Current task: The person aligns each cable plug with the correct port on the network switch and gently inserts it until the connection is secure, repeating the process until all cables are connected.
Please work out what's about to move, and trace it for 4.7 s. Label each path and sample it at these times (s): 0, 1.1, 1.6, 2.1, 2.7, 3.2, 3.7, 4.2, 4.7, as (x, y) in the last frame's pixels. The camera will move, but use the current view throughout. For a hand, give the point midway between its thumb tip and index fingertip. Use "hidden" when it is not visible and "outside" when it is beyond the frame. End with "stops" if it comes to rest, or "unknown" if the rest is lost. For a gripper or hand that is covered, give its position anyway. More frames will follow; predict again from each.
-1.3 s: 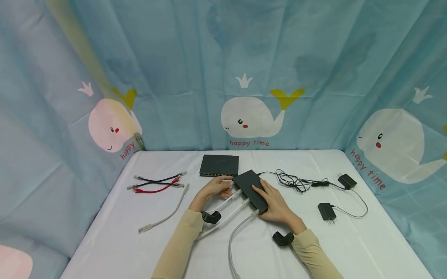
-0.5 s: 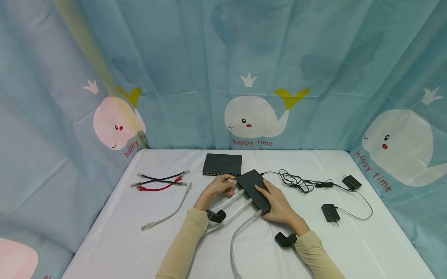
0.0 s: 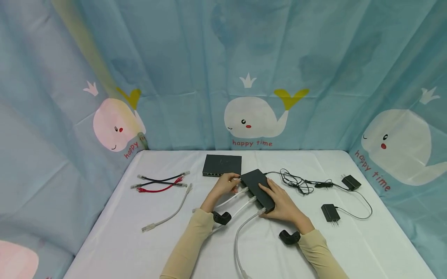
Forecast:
black network switch: (258, 190) (267, 186) (271, 185) (271, 185) (273, 183) (274, 177) (274, 172) (274, 167) (274, 166)
white ethernet cable: (227, 201) (227, 201) (227, 201) (227, 201) (242, 190) (242, 175) (242, 169) (242, 165) (241, 164)
white ethernet cable: (236, 213) (236, 213) (236, 213) (236, 213) (243, 198) (245, 184) (244, 177) (242, 173) (242, 173)
left hand: (236, 180) (242, 178) (239, 181) (242, 198) (237, 188) (237, 178) (235, 170) stops
right hand: (256, 201) (267, 198) (270, 196) (271, 196) (271, 194) (271, 188) unknown

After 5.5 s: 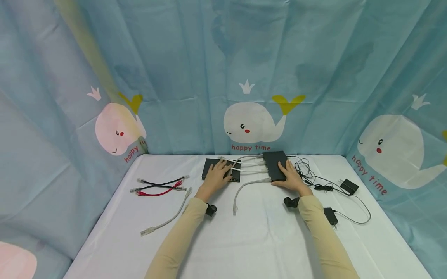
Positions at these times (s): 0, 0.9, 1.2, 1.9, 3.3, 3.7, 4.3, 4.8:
black network switch: (221, 170) (222, 170) (222, 170) (222, 169) (220, 177) (219, 180) (219, 186) (220, 191)
left hand: (227, 172) (210, 172) (207, 174) (203, 175) (199, 182) (198, 186) (198, 192) (199, 197)
right hand: (272, 174) (266, 176) (250, 179) (235, 178) unknown

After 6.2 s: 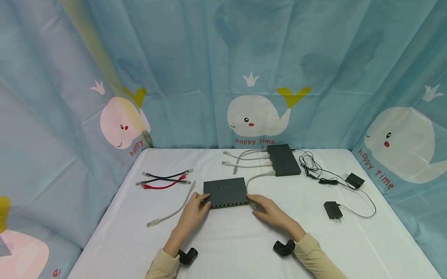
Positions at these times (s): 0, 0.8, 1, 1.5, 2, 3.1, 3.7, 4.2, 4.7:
black network switch: (226, 192) (227, 193) (228, 193) (235, 194) (241, 196) (245, 192) stops
left hand: (205, 200) (214, 187) (215, 186) (222, 186) (230, 182) (222, 172) (224, 177) (224, 178) (226, 180)
right hand: (246, 206) (244, 179) (240, 174) (230, 180) (231, 182) (291, 170) (311, 174) (319, 176) (318, 180)

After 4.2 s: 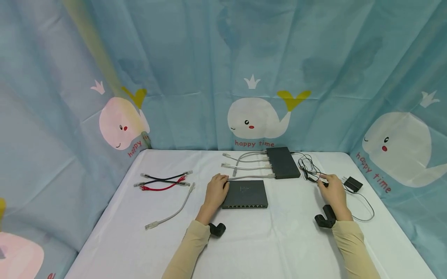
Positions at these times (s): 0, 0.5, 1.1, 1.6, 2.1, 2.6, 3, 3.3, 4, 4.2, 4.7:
black power adapter with cord: (328, 212) (328, 211) (330, 212) (330, 211) (329, 212) (337, 210) (333, 213) (331, 213) (328, 217) stops
right hand: (318, 179) (318, 183) (322, 186) (321, 186) (318, 190) (302, 193) (291, 198) (282, 201) (271, 213) (270, 217) (266, 216)

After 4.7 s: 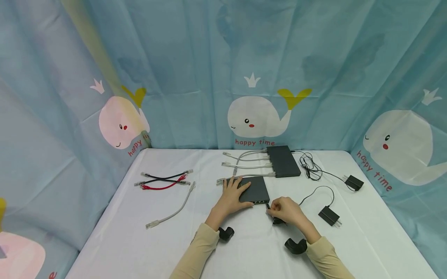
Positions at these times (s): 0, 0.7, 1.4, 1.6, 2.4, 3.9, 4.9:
right hand: (267, 215) (265, 215) (264, 214) (263, 214) (263, 213) (263, 184) (257, 187)

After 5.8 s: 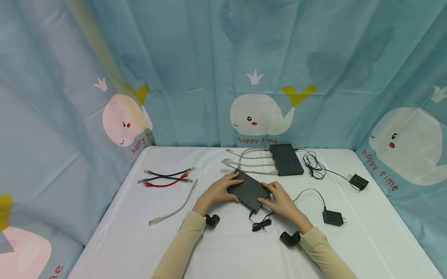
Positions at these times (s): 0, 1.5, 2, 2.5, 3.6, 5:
gray ethernet cable: (180, 209) (180, 209) (190, 181) (192, 182) (176, 213) (188, 220)
left hand: (237, 192) (200, 181) (190, 183) (190, 185) (209, 195) (229, 210)
right hand: (256, 193) (250, 199) (251, 199) (251, 199) (251, 190) (245, 185)

